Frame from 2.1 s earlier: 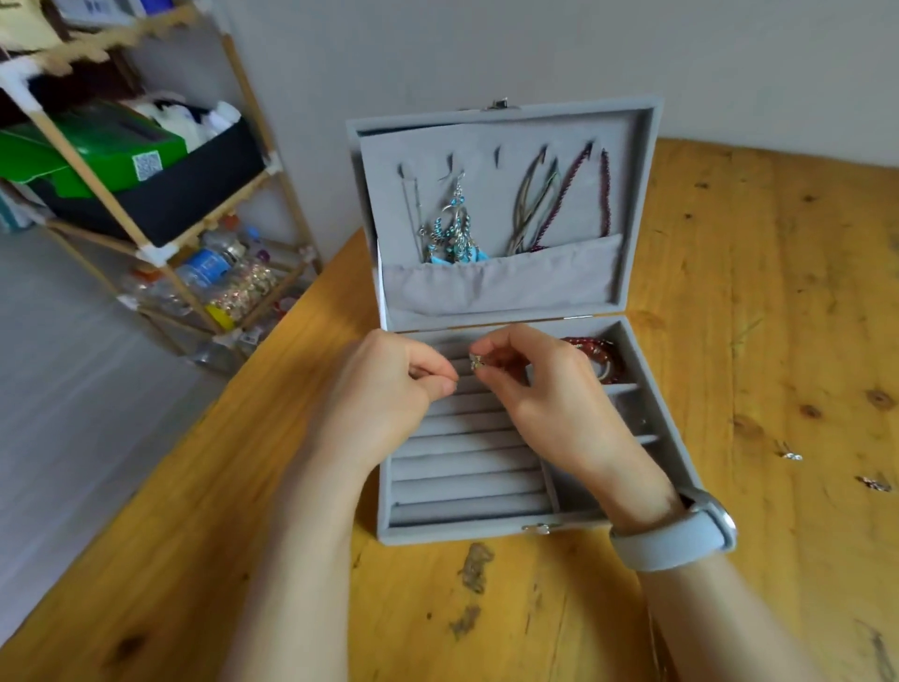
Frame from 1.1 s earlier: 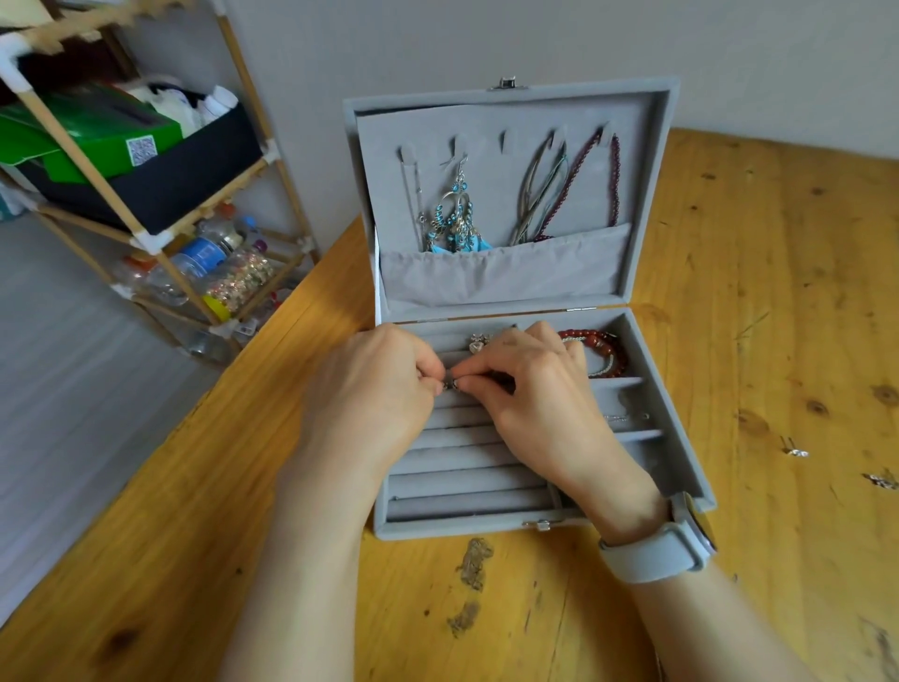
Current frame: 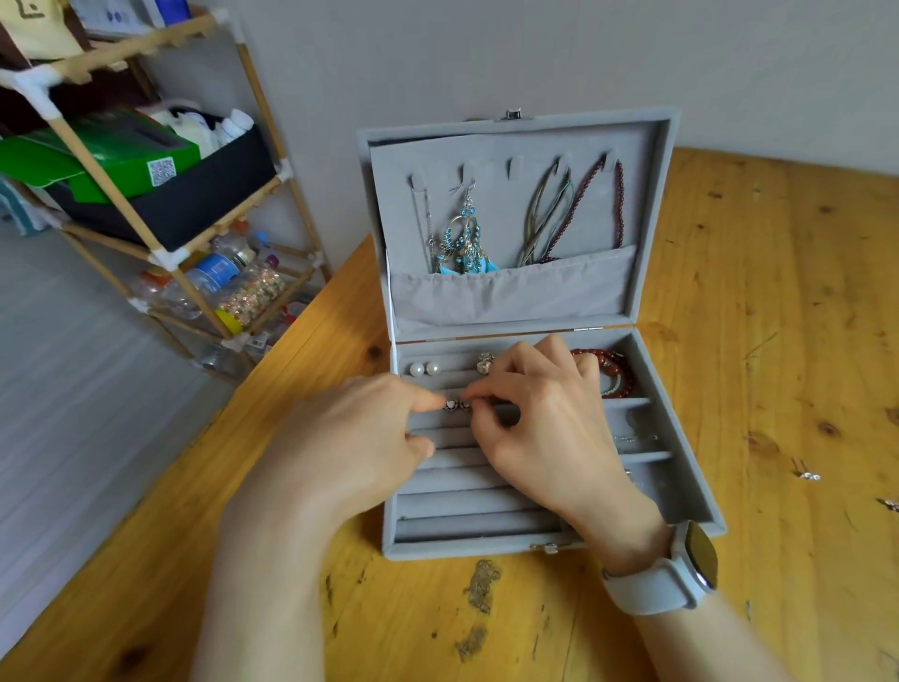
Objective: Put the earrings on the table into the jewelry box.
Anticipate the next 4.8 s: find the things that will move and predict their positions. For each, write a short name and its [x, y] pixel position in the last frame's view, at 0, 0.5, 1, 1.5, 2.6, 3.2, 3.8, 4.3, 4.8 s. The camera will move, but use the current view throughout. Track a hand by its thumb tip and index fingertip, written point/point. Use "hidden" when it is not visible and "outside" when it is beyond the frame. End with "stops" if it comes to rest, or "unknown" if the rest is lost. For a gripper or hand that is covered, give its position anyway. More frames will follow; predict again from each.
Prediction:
silver dangling earring: hidden outside outside outside [448, 499] [358, 448] [357, 439] [396, 475] [426, 480]
silver dangling earring: hidden outside outside outside [534, 600] [429, 503] [414, 468] stops
left hand: [437, 427]/[453, 374] [515, 358]/[517, 319] outside outside [457, 450]/[455, 431] [368, 402]/[375, 388] [368, 399]/[368, 380] [405, 426]/[409, 423] [436, 451]/[439, 451]
right hand: [477, 392]/[457, 396] [576, 354]/[534, 342] outside outside [517, 552]/[502, 542] [432, 452]/[412, 452] [412, 431]/[402, 429] [487, 433]/[462, 422] [483, 460]/[472, 450]

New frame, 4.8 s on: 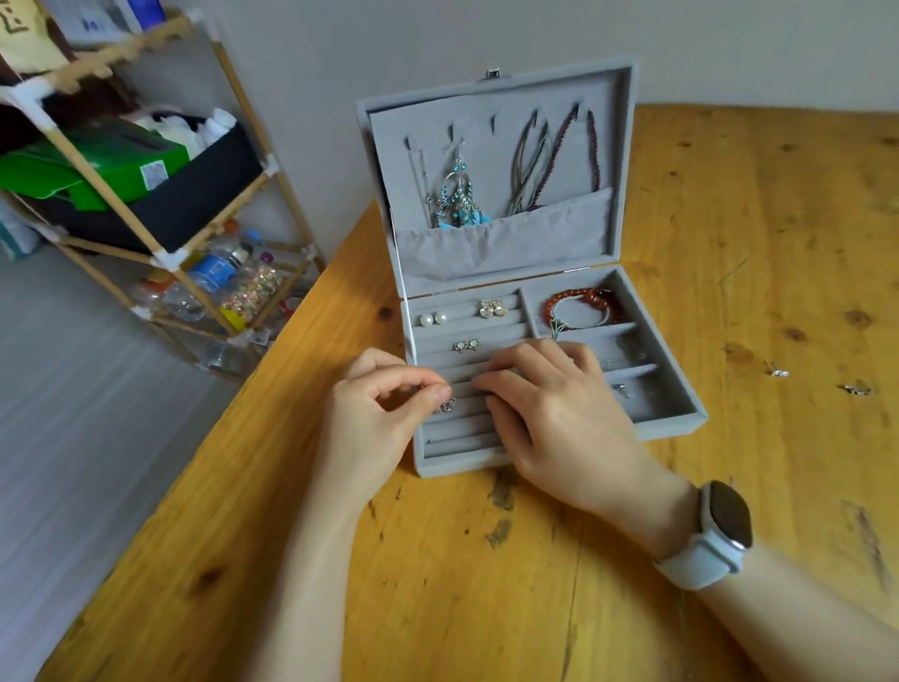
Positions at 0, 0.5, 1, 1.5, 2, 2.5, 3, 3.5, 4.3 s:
yellow-green drop earring: hidden hidden hidden hidden hidden outside outside outside [521, 475]
yellow-green drop earring: hidden hidden hidden hidden hidden outside outside outside [611, 490]
left hand: [450, 388]/[453, 382] [443, 376]/[446, 372] [444, 375]/[450, 372] [443, 376]/[447, 376] [425, 383]/[440, 366] [561, 329]/[550, 304] outside outside [510, 468]/[537, 472]
right hand: [492, 388]/[482, 386] [462, 404]/[461, 388] [452, 399]/[454, 400] [465, 395]/[463, 395] [479, 398]/[470, 376] [725, 386]/[679, 376] outside outside [615, 479]/[600, 488]

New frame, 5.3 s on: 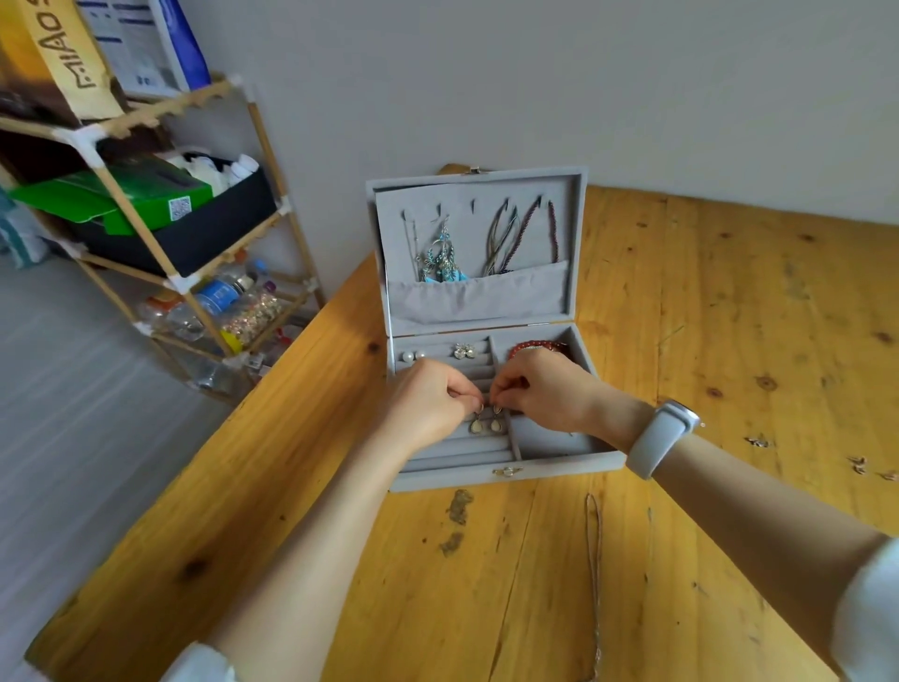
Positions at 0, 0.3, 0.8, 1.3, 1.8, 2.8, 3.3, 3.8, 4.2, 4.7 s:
tiny stud earring: hidden hidden hidden hidden hidden [590, 438] [437, 416] [449, 429] stops
tiny stud earring: hidden hidden hidden hidden hidden [662, 487] [503, 433] [464, 421] stops
left hand: [479, 395]/[488, 395] [478, 390]/[485, 393] [478, 403]/[481, 381] [589, 433]/[593, 415] [661, 454]/[666, 429] [578, 436]/[600, 435] [429, 418]/[441, 414] [445, 425]/[453, 421] [441, 427]/[452, 422] [444, 427]/[446, 427]
right hand: [494, 392]/[486, 400] [492, 390]/[490, 389] [498, 396]/[475, 382] [655, 437]/[638, 425] [703, 411]/[696, 402] [674, 498]/[663, 488] [507, 435]/[502, 436] [468, 421]/[458, 417] stops

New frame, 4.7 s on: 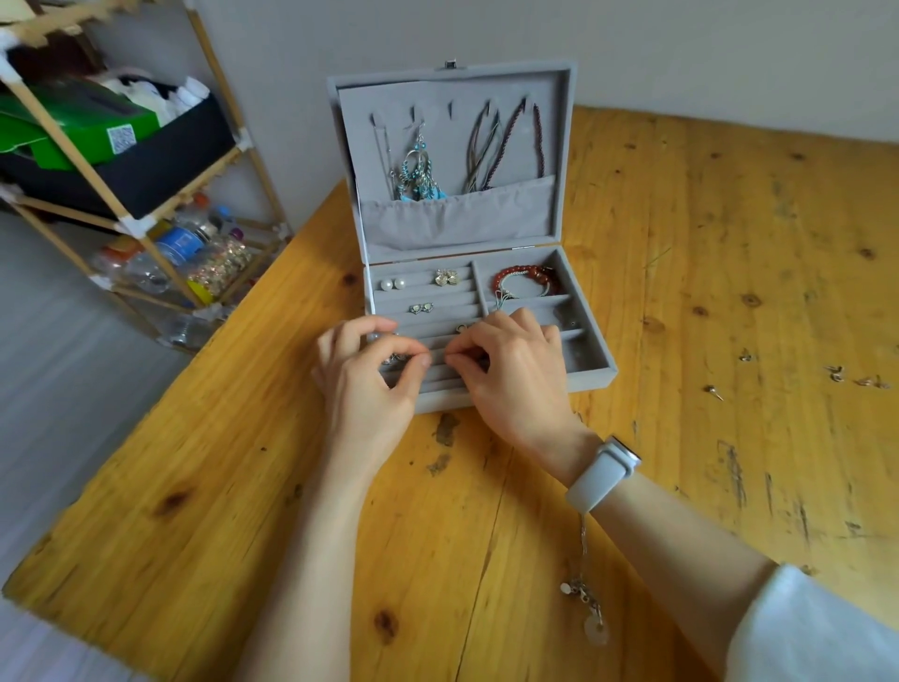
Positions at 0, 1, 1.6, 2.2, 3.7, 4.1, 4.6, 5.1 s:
small silver stud earring: [836, 374] [836, 374] [836, 374] [836, 374] [593, 491] [591, 492] [520, 489] [454, 486]
left hand: [427, 351]/[430, 352] [409, 374]/[433, 360] [508, 340]/[510, 320] [853, 362]/[846, 332] [573, 498]/[608, 491] [561, 504]/[599, 488] [507, 487]/[517, 443] [446, 491]/[454, 465]
right hand: [449, 344]/[444, 346] [468, 361]/[437, 358] [676, 374]/[626, 357] outside/[892, 378] [728, 562]/[712, 542] [739, 560]/[713, 539] [747, 564]/[713, 543] [557, 543]/[543, 504]

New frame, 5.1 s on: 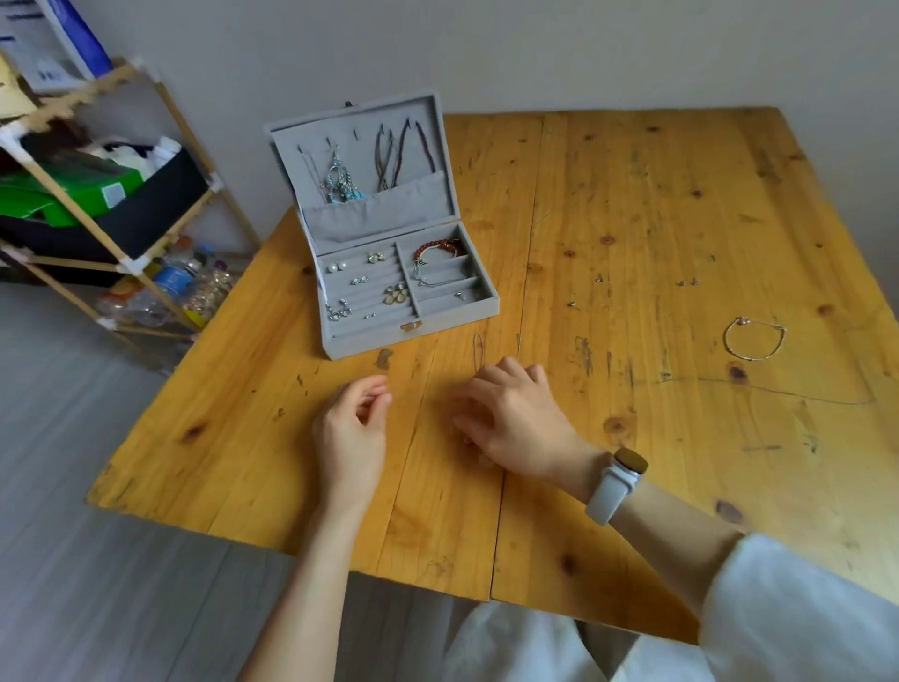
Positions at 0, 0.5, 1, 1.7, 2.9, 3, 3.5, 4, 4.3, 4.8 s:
small silver stud earring: [388, 391] [374, 353] [362, 316] [375, 319] stops
small silver stud earring: hidden hidden [401, 304] [384, 319] stops
tiny metal stud earring: [681, 283] [681, 283] [681, 283] [681, 283] [681, 283] [681, 283] [681, 283] [684, 282] [685, 281] [624, 261]
tiny metal stud earring: [694, 281] [694, 281] [694, 281] [694, 281] [694, 281] [694, 281] [694, 281] [694, 280] [694, 280] [685, 254]
left hand: [384, 396]/[387, 377] [376, 411]/[388, 391] [353, 317]/[355, 301] [370, 314]/[374, 308] [360, 341]/[366, 329] [362, 341]/[367, 327] [392, 318]/[395, 296] [663, 269]/[659, 251] [690, 276]/[689, 264] [618, 263]/[625, 260]
right hand: [455, 409]/[447, 390] [440, 409]/[435, 411] [403, 303]/[394, 304] [383, 308]/[375, 317] [399, 311]/[379, 318] [400, 311]/[377, 318] [468, 294]/[442, 278] [711, 272]/[700, 264] [698, 271]/[688, 270] [684, 260]/[674, 259]

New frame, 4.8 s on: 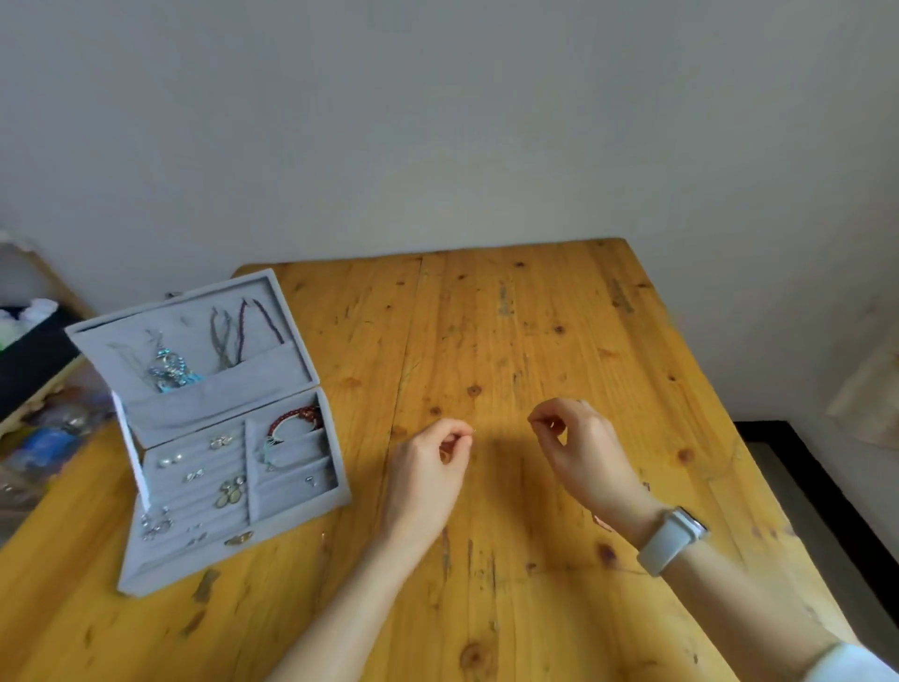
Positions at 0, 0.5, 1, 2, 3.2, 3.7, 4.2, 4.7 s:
tiny metal stud earring: [471, 433] [199, 525] [227, 519] [220, 523] [226, 525] stops
tiny metal stud earring: [531, 419] [279, 492] [267, 501] [234, 501] [230, 522] stops
left hand: [465, 435]/[473, 431] [201, 530]/[205, 521] [225, 519]/[231, 509] [218, 569]/[216, 528] [218, 577]/[226, 533] [187, 622]/[206, 577] outside/[275, 636] [441, 666]/outside
right hand: [534, 422]/[524, 421] [291, 497]/[274, 494] [271, 501]/[258, 502] [242, 501]/[230, 503] [242, 523]/[238, 520] [260, 657]/[278, 623] [335, 673]/[334, 663] [418, 599]/[413, 619]

